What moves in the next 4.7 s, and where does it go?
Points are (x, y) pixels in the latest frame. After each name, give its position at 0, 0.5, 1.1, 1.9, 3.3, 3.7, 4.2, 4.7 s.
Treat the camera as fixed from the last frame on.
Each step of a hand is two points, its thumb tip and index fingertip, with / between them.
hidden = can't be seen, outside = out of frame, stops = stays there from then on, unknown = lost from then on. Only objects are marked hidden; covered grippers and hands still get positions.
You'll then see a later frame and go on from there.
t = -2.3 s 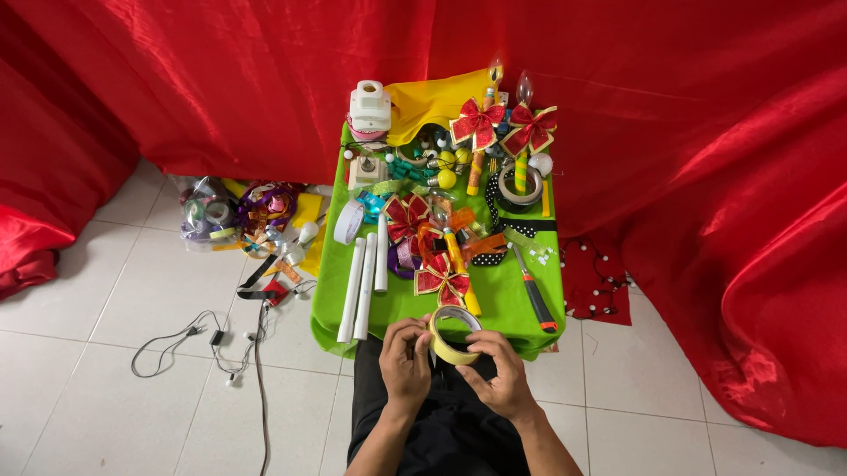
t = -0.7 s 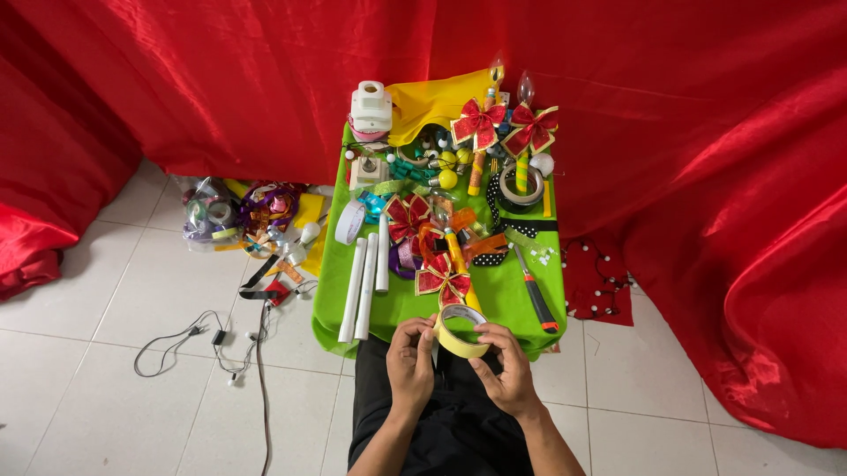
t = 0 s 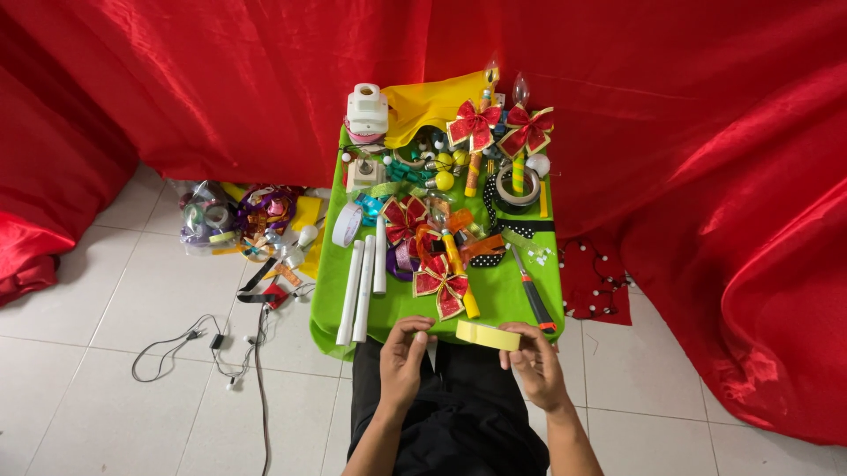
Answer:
roll of pale yellow tape: (487, 336) (471, 351) (440, 315) (427, 307) (430, 311) (430, 310) (379, 304) (340, 279)
knife with black and orange handle: (533, 295) (533, 295) (533, 284) (485, 347) (472, 343) (474, 341) (533, 303) (531, 298)
left hand: (424, 335)/(429, 328) (463, 375)/(462, 362) (443, 339)/(449, 328) (432, 337)/(440, 326) (441, 340)/(442, 336) (441, 340)/(439, 333) (394, 324)/(396, 315) (365, 290)/(354, 277)
right hand: (510, 353)/(505, 330) (509, 337)/(503, 310) (533, 304)/(542, 289) (499, 363)/(495, 344) (489, 357)/(482, 339) (491, 356)/(485, 339) (539, 322)/(543, 305) (532, 316)/(539, 301)

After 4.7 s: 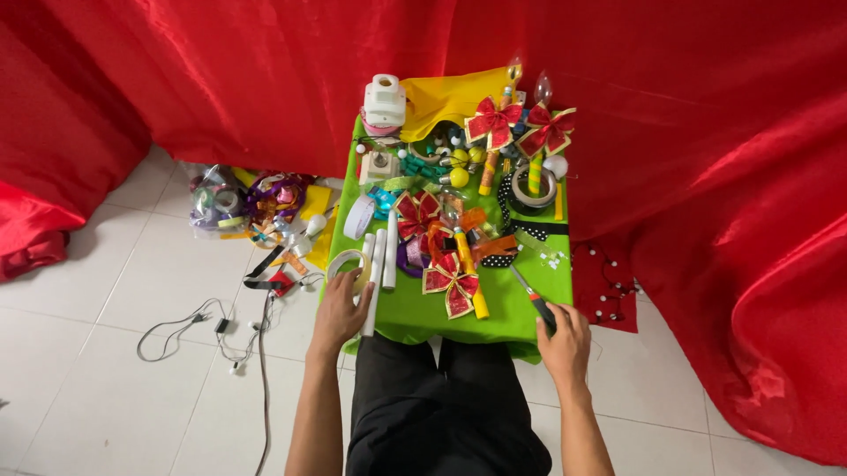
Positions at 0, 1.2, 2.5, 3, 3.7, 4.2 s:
red bow with gold trim: (451, 280) (451, 280) (444, 301) (458, 326) stops
left hand: (373, 285)/(361, 271) (460, 358)/(453, 335) (425, 302)/(421, 284) (431, 332)/(427, 319) stops
right hand: (539, 320)/(546, 306) (466, 356)/(461, 356) (495, 346)/(487, 346) (470, 348)/(471, 336) (471, 338)/(476, 329) (472, 337)/(475, 328)

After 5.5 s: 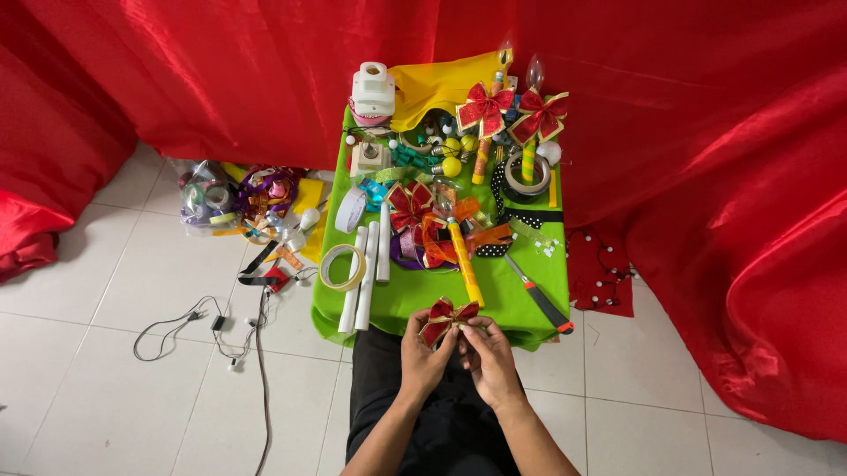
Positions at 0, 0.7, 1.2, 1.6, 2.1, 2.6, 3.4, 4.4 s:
red bow with gold trim: (451, 320) (466, 317) (496, 315) (509, 309) (533, 298) (532, 294) (514, 280) (483, 280)
yellow candle with clear bulb: (461, 249) (461, 249) (461, 249) (461, 249) (461, 249) (463, 248) (455, 279) (471, 303)
left hand: (456, 333)/(440, 313) (469, 330)/(455, 307) (498, 332)/(488, 303) (465, 295)/(469, 285) (473, 270)/(446, 264) (478, 274)/(455, 263) (466, 319)/(457, 284) (471, 344)/(469, 306)
right hand: (468, 331)/(469, 323) (490, 328)/(486, 319) (517, 326)/(514, 313) (536, 324)/(529, 311) (563, 325)/(553, 312) (559, 324)/(549, 312) (538, 316)/(529, 296) (508, 310)/(503, 288)

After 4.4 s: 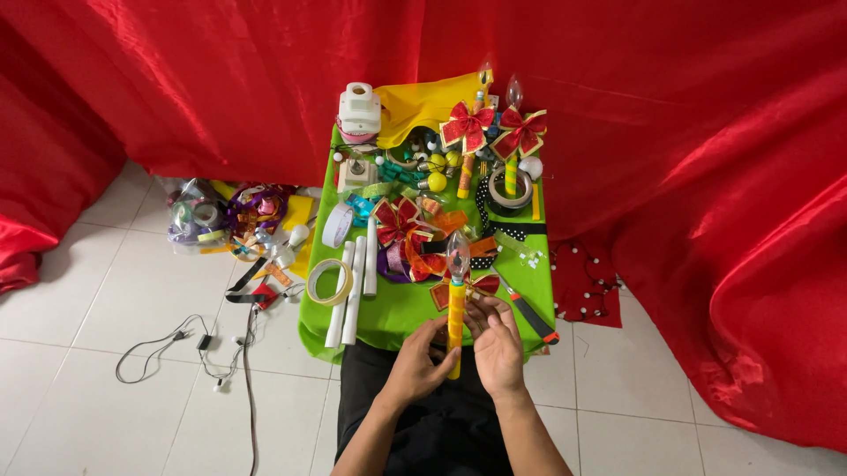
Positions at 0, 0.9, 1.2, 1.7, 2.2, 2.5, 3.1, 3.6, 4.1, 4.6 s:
yellow candle with clear bulb: (455, 313) (459, 321) (459, 318) (464, 314) (459, 312) (449, 307) (471, 311) stops
left hand: (456, 355)/(453, 317) (458, 356)/(455, 317) (458, 353)/(456, 317) (460, 349)/(457, 313) (457, 353)/(454, 313) (456, 346)/(448, 310) (470, 355)/(451, 316) (483, 360)/(462, 308) (482, 352)/(458, 305) (479, 353)/(457, 307)
right hand: (491, 320)/(486, 298) (477, 335)/(477, 305) (472, 336)/(478, 307) (447, 342)/(473, 312) (424, 346)/(459, 302) (447, 340)/(471, 308) (470, 329)/(476, 305) (471, 328)/(474, 306) (463, 331)/(466, 310) (464, 332)/(465, 311)

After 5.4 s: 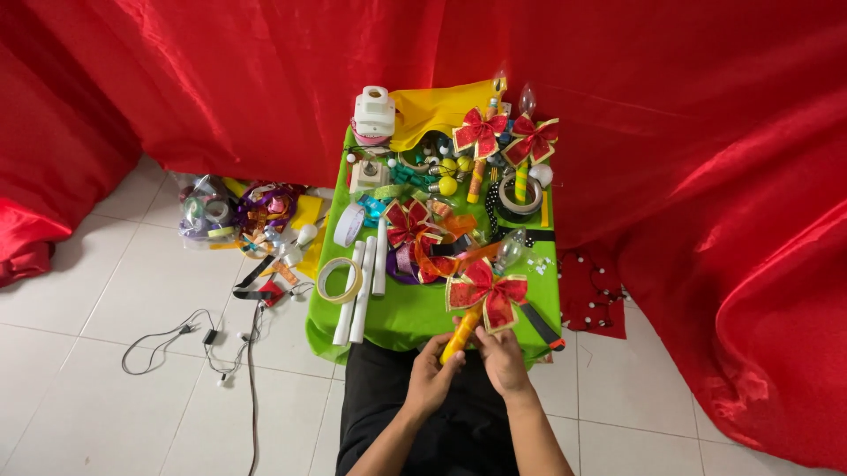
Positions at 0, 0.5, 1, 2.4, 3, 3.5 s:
red bow with gold trim: (487, 291) (459, 244) (444, 242) (494, 232) (511, 141) (506, 136)
yellow candle with clear bulb: (476, 312) (459, 264) (449, 270) (482, 251) (502, 166) (499, 160)
left hand: (461, 356)/(459, 336) (461, 316)/(457, 299) (457, 310)/(455, 296) (459, 310)/(453, 284) (454, 308)/(457, 299) (455, 304)/(457, 298)
right hand: (478, 332)/(469, 310) (457, 295)/(454, 278) (458, 301)/(453, 283) (480, 256)/(479, 262) (497, 177)/(507, 175) (493, 168)/(513, 169)

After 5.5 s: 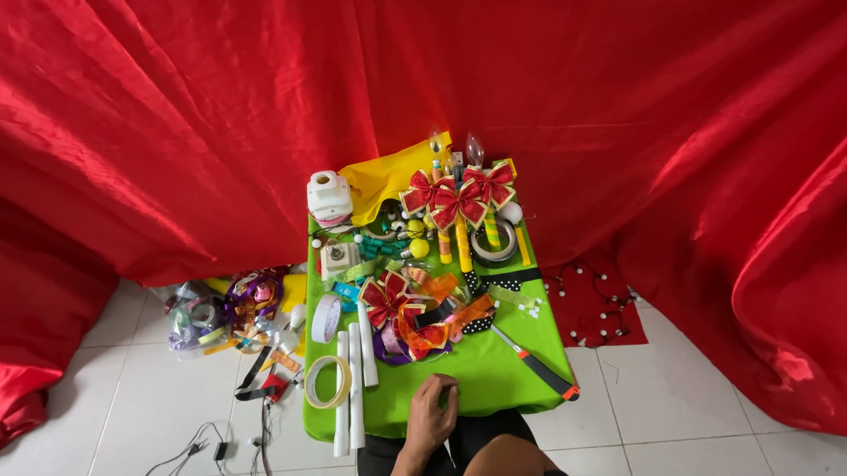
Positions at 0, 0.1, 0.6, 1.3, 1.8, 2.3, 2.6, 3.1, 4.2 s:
roll of pale yellow tape: (327, 382) (327, 382) (327, 382) (327, 382) (324, 389) (294, 388) (310, 384) stops
left hand: (455, 391)/(456, 385) (455, 392)/(456, 386) (453, 393)/(454, 386) (438, 384)/(435, 372) (349, 405)/(329, 401) (309, 411)/(304, 407) (320, 412)/(310, 398) (334, 430)/(320, 425) (364, 386)/(345, 382)

